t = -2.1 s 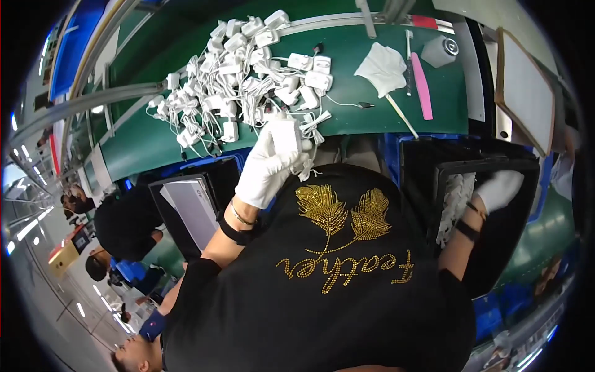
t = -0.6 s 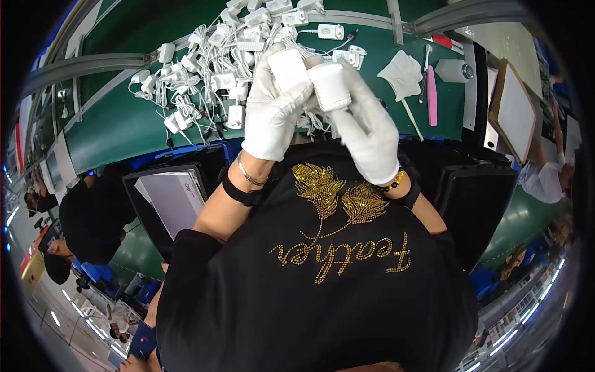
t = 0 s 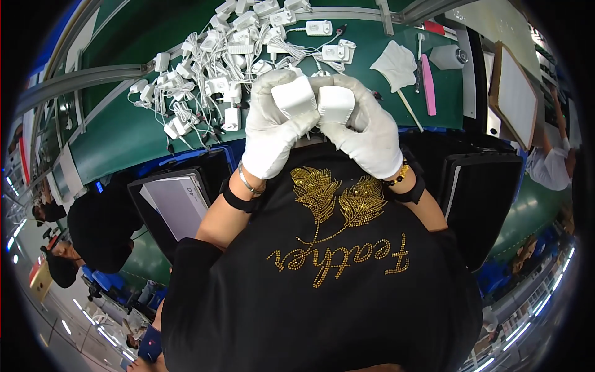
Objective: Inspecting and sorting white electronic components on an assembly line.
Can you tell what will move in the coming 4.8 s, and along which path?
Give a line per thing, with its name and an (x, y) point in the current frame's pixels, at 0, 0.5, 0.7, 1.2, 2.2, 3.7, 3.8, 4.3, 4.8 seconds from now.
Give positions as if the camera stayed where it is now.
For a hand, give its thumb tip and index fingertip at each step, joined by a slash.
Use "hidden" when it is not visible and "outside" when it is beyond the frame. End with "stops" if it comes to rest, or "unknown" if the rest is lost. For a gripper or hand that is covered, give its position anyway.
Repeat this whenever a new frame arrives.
white power adapter with cable: (294, 97) (300, 103) (300, 114) (325, 131) (324, 119) (470, 146) (483, 164) (522, 258) hidden
white power adapter with cable: (336, 104) (341, 110) (337, 112) (346, 103) (354, 101) (489, 137) (503, 159) (532, 260) hidden
white power adapter with cable: (319, 28) (319, 28) (319, 28) (319, 28) (319, 28) (310, 8) outside outside (230, 35)
left hand: (316, 118)/(284, 69) (322, 128)/(286, 75) (332, 140)/(300, 82) (344, 135)/(327, 94) (352, 123)/(319, 83) (313, 22)/(307, 7) (313, 1)/outside outside (255, 54)/(261, 27)
right hand: (324, 127)/(326, 83) (333, 135)/(331, 88) (333, 136)/(335, 89) (354, 97)/(357, 61) (349, 101)/(349, 67) (500, 148)/(474, 114) (512, 174)/(493, 133) (521, 263)/(532, 255) (407, 152)/(411, 143)

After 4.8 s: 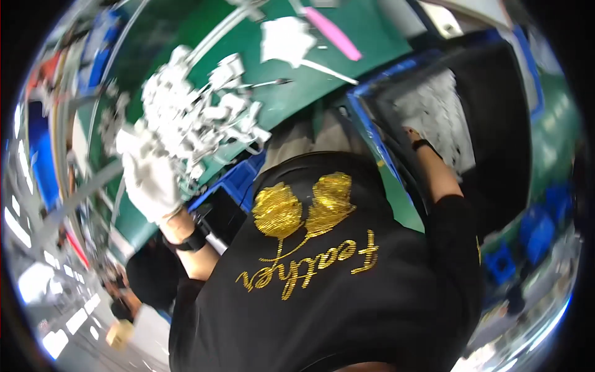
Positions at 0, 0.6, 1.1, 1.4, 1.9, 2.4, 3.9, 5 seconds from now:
white power adapter with cable: (127, 141) (165, 153) (147, 170) (143, 175) (163, 159) (171, 171) (165, 143) (164, 148)
white power adapter with cable: (223, 76) (223, 76) (180, 83) (157, 124) (188, 137) (198, 149) (177, 122) (180, 127)
left hand: (128, 157)/(132, 130) (182, 159)/(166, 130) (161, 170)/(150, 143) (160, 174)/(148, 148) (183, 159)/(166, 134) (198, 170)/(181, 138) (179, 141)/(187, 111) (187, 138)/(177, 119)
right hand: (390, 107)/(392, 95) (259, 72)/(246, 36) (186, 91)/(184, 62) (159, 127)/(163, 85) (199, 158)/(187, 115) (209, 169)/(192, 129) outside (211, 53)/(208, 22)

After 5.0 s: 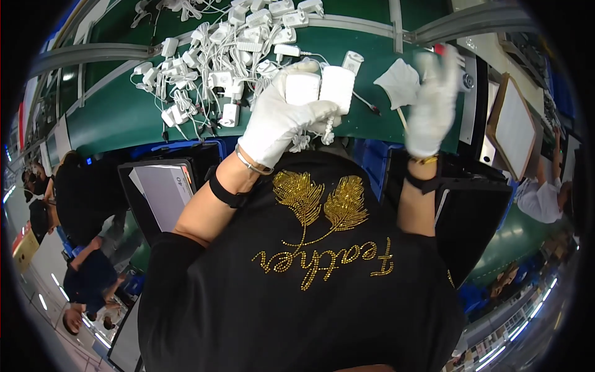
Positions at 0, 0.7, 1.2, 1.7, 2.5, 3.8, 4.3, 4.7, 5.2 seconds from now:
white power adapter with cable: (301, 89) (308, 101) (312, 110) (307, 116) (341, 75) (331, 112) (338, 122) (352, 128) (362, 136)
white power adapter with cable: (337, 88) (348, 105) (351, 109) (342, 104) (364, 70) (354, 109) (360, 123) (375, 123) (382, 129)
bunch of white power adapters: (181, 7) (181, 7) (181, 7) (181, 7) (181, 7) outside outside outside (301, 31)
left hand: (332, 105)/(315, 69) (339, 124)/(326, 82) (343, 139)/(320, 78) (329, 135)/(303, 82) (322, 47)/(301, 20) outside outside outside (308, 60)/(299, 49)
right hand: (425, 80)/(435, 56) (363, 132)/(359, 94) (380, 125)/(397, 71) (327, 146)/(340, 84) (359, 70)/(370, 48) (345, 106)/(356, 96) (347, 115)/(358, 108) (372, 126)/(369, 108) (389, 136)/(368, 115)

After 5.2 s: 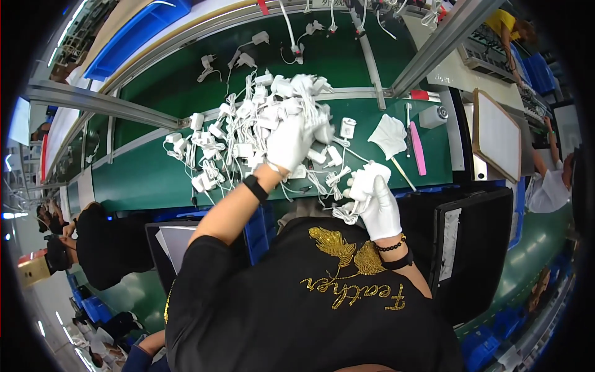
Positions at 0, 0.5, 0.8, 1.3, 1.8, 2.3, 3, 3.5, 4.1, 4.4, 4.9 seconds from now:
white power adapter with cable: (363, 183) (362, 176) (359, 183) (356, 169) (357, 175) (373, 187) (489, 243) (514, 329) hidden hidden hidden
white power adapter with cable: (377, 174) (381, 168) (379, 178) (375, 162) (375, 168) (392, 181) (510, 245) (521, 334) hidden hidden hidden
bunch of white power adapters: (305, 107) (305, 136) (305, 136) (305, 136) (305, 136) (305, 136) hidden hidden hidden hidden hidden
white power adapter with cable: (313, 27) (313, 27) (303, 54) (293, 68) (293, 68) hidden hidden hidden hidden hidden hidden
small bunch of white power adapters: (244, 56) (244, 56) (244, 56) (248, 52) (259, 55) (250, 55) hidden hidden hidden hidden hidden
left hand: (313, 130)/(305, 122) (309, 76)/(301, 75) (318, 63)/(304, 61) (266, 67)/(258, 62) (264, 73)/(258, 71) (250, 51)/(250, 53) (267, 156)/(257, 145) (258, 158)/(250, 142) (278, 176)/(272, 157) (279, 178)/(266, 160) (305, 104)/(290, 93)
right hand: (382, 177)/(365, 166) (395, 168)/(370, 154) (394, 173)/(369, 157) (388, 158)/(366, 149) (387, 166)/(365, 157) (411, 179)/(378, 162) (520, 266)/(510, 218) (521, 341)/(526, 323) (397, 235)/(395, 236) (419, 233)/(420, 230) (364, 138)/(367, 120)

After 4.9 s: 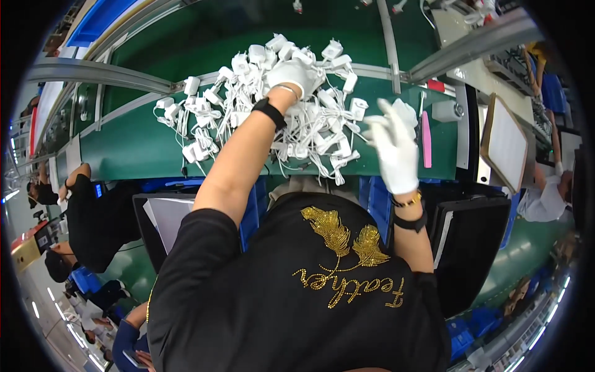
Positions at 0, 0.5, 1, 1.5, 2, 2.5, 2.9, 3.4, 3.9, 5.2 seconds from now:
white power adapter with cable: (302, 59) (276, 74) (270, 100) (287, 140) (305, 148) (303, 152) (300, 146) (294, 143) (297, 134) (329, 50)
white power adapter with cable: hidden (313, 55) (350, 75) (344, 131) (337, 144) (335, 147) (330, 139) (323, 129) hidden (362, 45)
left hand: (312, 75)/(296, 61) (276, 81)/(272, 66) (294, 120)/(264, 76) (313, 160)/(285, 110) (319, 171)/(304, 124) (330, 176)/(306, 122) (323, 154)/(278, 107) (318, 145)/(259, 101) (311, 136)/(298, 111) (286, 104)/(276, 78)
right hand: (380, 124)/(384, 104) (306, 64)/(305, 49) (338, 84)/(351, 53) (334, 159)/(339, 103) (330, 171)/(332, 120) (327, 172)/(330, 123) (302, 156)/(301, 103) (336, 141)/(350, 98) (309, 145)/(324, 103) (366, 58)/(344, 29)

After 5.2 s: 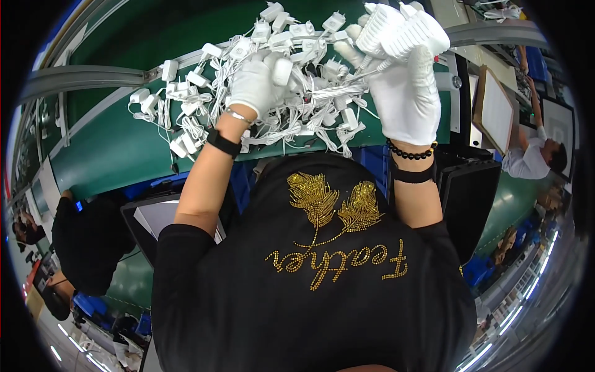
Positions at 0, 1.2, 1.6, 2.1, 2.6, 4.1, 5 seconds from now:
white power adapter with cable: hidden hidden hidden hidden hidden (294, 43) (287, 74)
white power adapter with cable: hidden hidden hidden hidden hidden (344, 68) (319, 69)
left hand: (289, 79)/(277, 51) (300, 58)/(299, 38) (320, 127)/(329, 120) (309, 104)/(324, 102) (292, 88)/(304, 83) (306, 55)/(287, 44) (294, 79)/(288, 55)
right hand: (429, 53)/(390, 11) (397, 38)/(389, 31) (415, 32)/(411, 12) (485, 128)/(491, 119) (519, 268)/(518, 264) (347, 77)/(347, 60) (328, 97)/(319, 87)

